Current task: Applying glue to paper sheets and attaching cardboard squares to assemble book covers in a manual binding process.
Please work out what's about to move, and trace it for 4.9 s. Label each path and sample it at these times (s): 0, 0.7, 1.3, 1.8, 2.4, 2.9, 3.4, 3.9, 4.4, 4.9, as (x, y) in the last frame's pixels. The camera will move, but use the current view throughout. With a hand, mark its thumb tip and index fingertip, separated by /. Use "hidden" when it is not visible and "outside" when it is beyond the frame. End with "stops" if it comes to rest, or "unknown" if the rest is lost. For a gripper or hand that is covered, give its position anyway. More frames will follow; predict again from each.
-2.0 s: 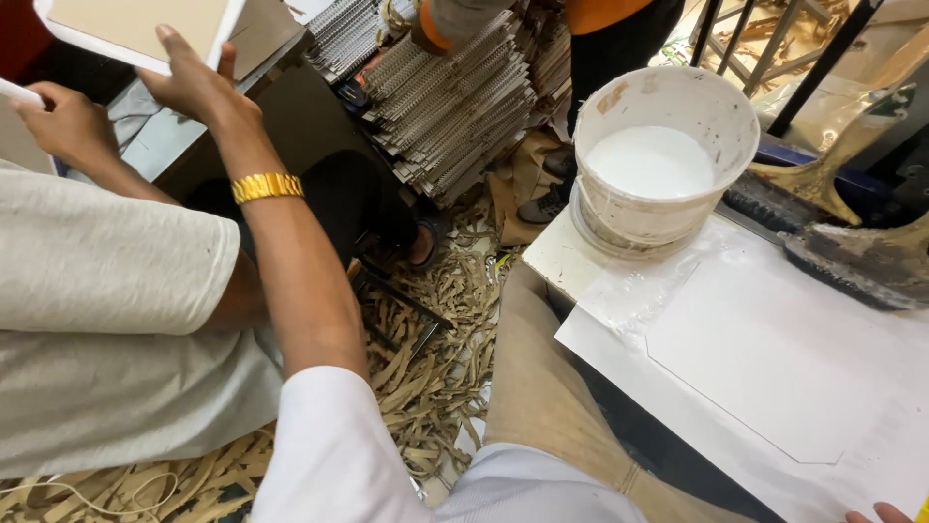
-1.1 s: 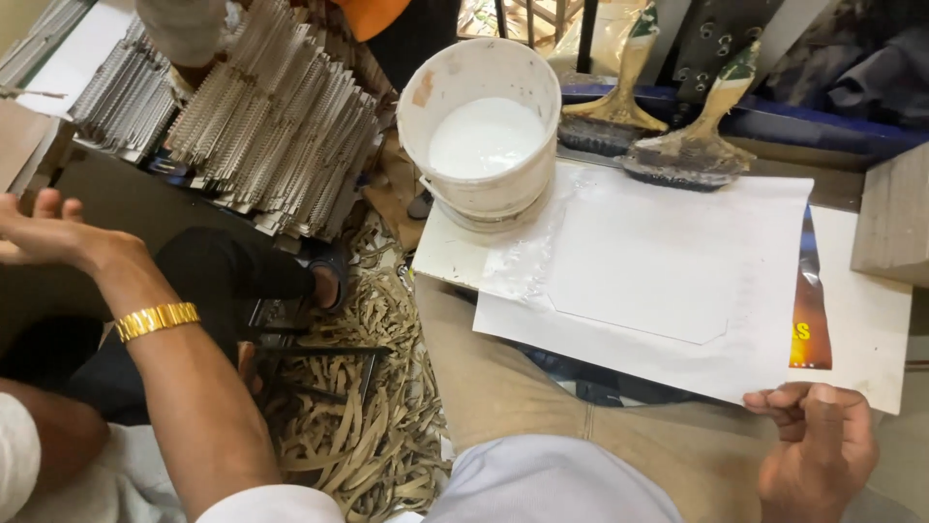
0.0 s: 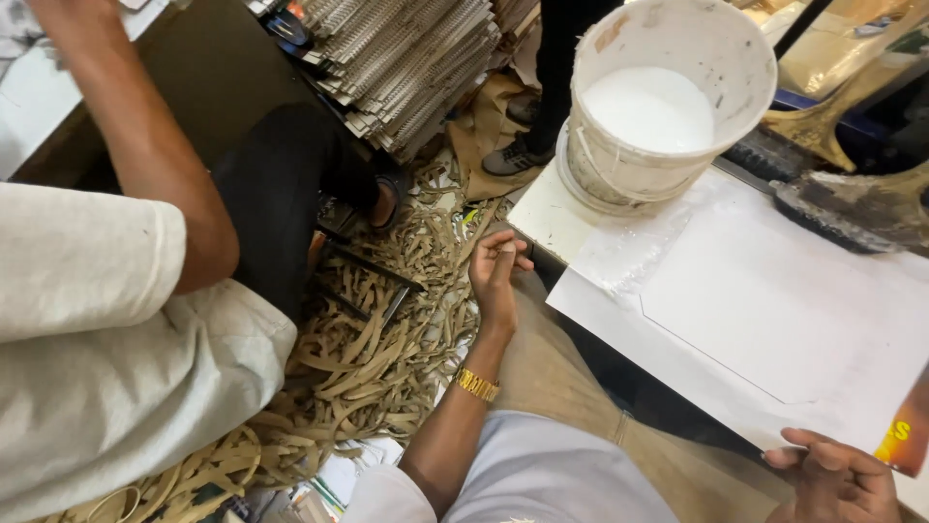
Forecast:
wide glue brush with green-tipped handle: (864, 200) (864, 200) (864, 200) (854, 207) (695, 62) (693, 37) (798, 141) (793, 260) (795, 213) (899, 363)
left hand: (506, 241)/(509, 231) (753, 515)/(788, 497) (616, 232)/(624, 218) (618, 207)/(620, 221) (620, 208)/(612, 233) stops
right hand: (826, 449)/(820, 457) (687, 380)/(656, 345) (794, 341)/(764, 309) (851, 212)/(879, 184) (713, 38)/(719, 25) (718, 13)/outside (885, 94)/(884, 102) (794, 252)/(824, 229) (796, 202)/(833, 197) (915, 344)/outside

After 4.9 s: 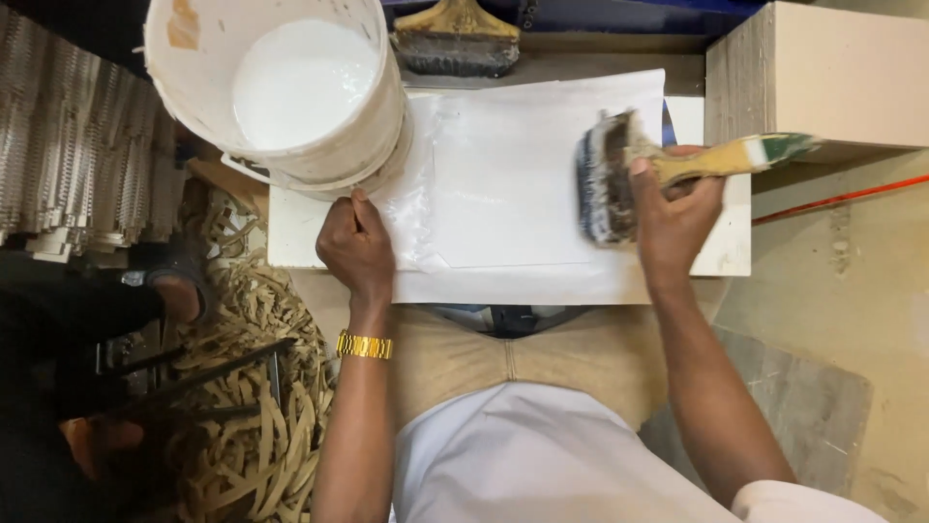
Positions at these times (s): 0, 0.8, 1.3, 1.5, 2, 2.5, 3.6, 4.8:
wide glue brush with green-tipped handle: (646, 171) (554, 280) (510, 210) (472, 248) (477, 298) (494, 187) (604, 141) (583, 296)
right hand: (633, 166)/(668, 158) (548, 291)/(536, 271) (506, 232)/(496, 205) (464, 261)/(453, 250) (469, 310)/(452, 298) (478, 187)/(493, 160) (612, 126)/(638, 120) (573, 309)/(564, 291)

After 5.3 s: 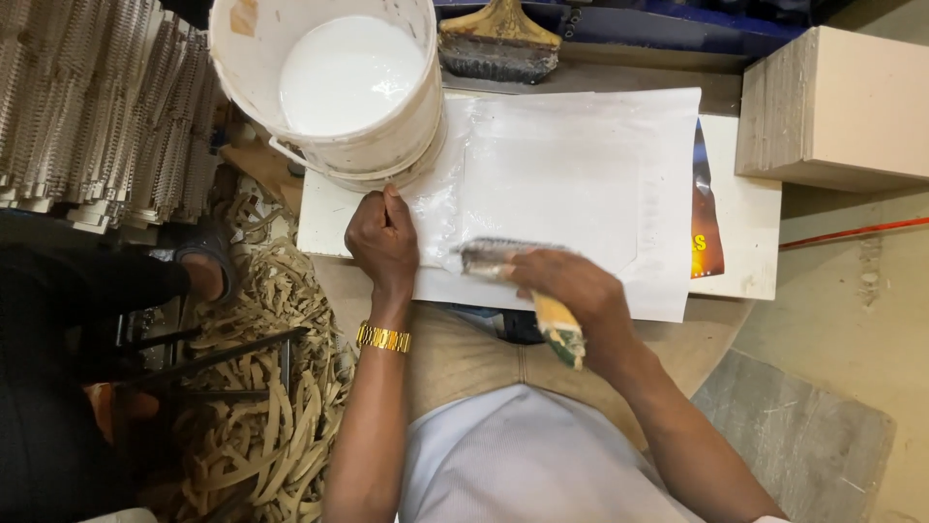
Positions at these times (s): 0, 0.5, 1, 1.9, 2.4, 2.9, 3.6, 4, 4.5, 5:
wide glue brush with green-tipped handle: (525, 279) (487, 293) (582, 77) (581, 89) stops
tan cardboard rectangle: (874, 102) (874, 102) (874, 102) (874, 102) (893, 103) (731, 193) (569, 205) (559, 201) (558, 201) (549, 203)
left hand: (383, 190)/(396, 220) (382, 188)/(394, 218) (381, 190)/(393, 220) (384, 185)/(393, 219) (384, 187)/(396, 214) (419, 194)/(428, 200) (458, 216)/(457, 205) (470, 218)/(466, 203) stops
right hand: (514, 287)/(503, 271) (481, 307)/(465, 295) (585, 91)/(592, 70) (805, 117)/(858, 132) (841, 126)/(850, 144) (874, 234)/(899, 202) (632, 231)/(652, 213) (624, 227)/(644, 211) (624, 224)/(641, 209) (631, 234)/(632, 210)

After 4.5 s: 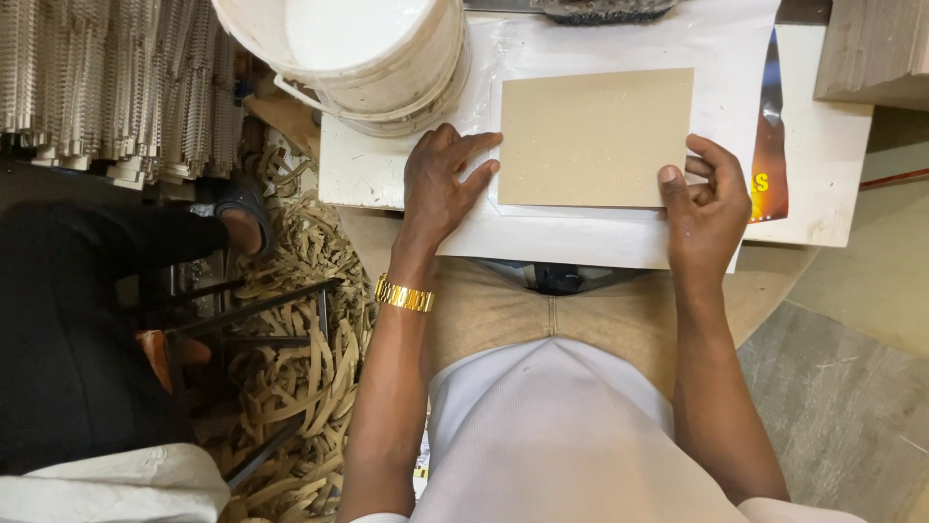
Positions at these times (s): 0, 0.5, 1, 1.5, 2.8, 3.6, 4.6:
right hand: (672, 162)/(694, 144) (679, 174)/(682, 145) stops

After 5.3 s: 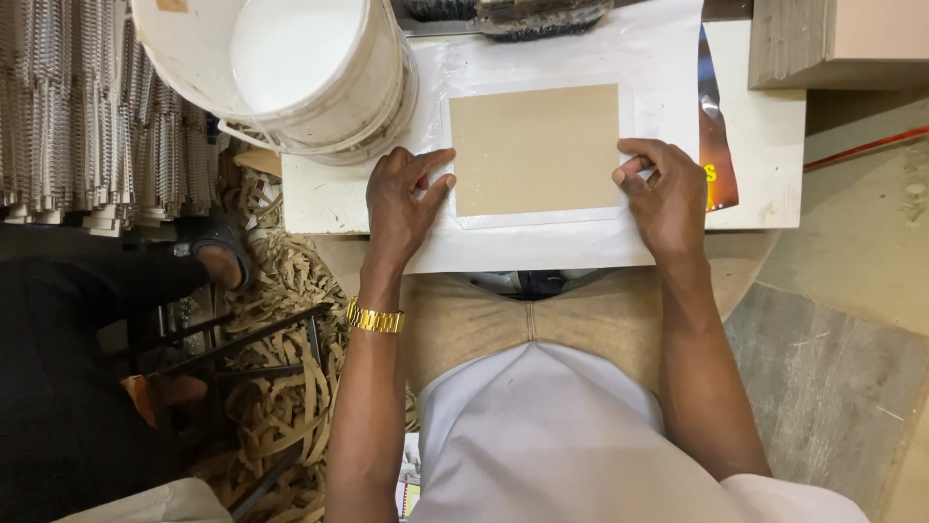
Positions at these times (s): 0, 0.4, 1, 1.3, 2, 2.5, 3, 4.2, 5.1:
left hand: (453, 179)/(450, 156) (453, 179)/(450, 155) (454, 177)/(450, 155) (454, 179)/(451, 155) (454, 179)/(451, 156) (455, 179)/(452, 155) (456, 178)/(454, 155) (456, 180)/(455, 156) (501, 183)/(501, 172)
right hand: (620, 174)/(621, 146) (622, 171)/(621, 145) (623, 171)/(622, 145) (623, 171)/(623, 145) (623, 173)/(624, 146) (624, 171)/(626, 144) (626, 172)/(626, 145) (624, 175)/(624, 146) (522, 223)/(517, 179)

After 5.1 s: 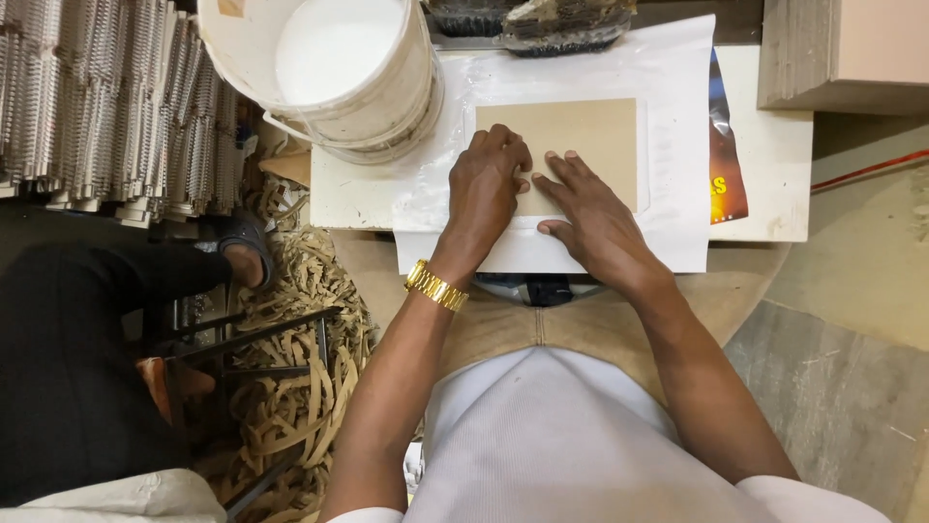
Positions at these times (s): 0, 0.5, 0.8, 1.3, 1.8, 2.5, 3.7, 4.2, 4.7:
cover sheet with white back and blue printed front: (559, 158) (559, 158) (560, 158) (561, 161) (565, 159) (877, 110) hidden outside hidden
tan cardboard rectangle: (557, 157) (557, 157) (559, 157) (558, 162) (563, 162) hidden hidden outside hidden
left hand: (521, 187)/(522, 175) (531, 216)/(530, 198) (525, 218)/(529, 188) (521, 216)/(530, 195) (534, 244)/(546, 231) (557, 243)/(558, 211) unknown
right hand: (540, 225)/(536, 183) (544, 225)/(543, 196) (545, 216)/(545, 199) (544, 218)/(543, 205) (545, 216)/(551, 209) outside unknown

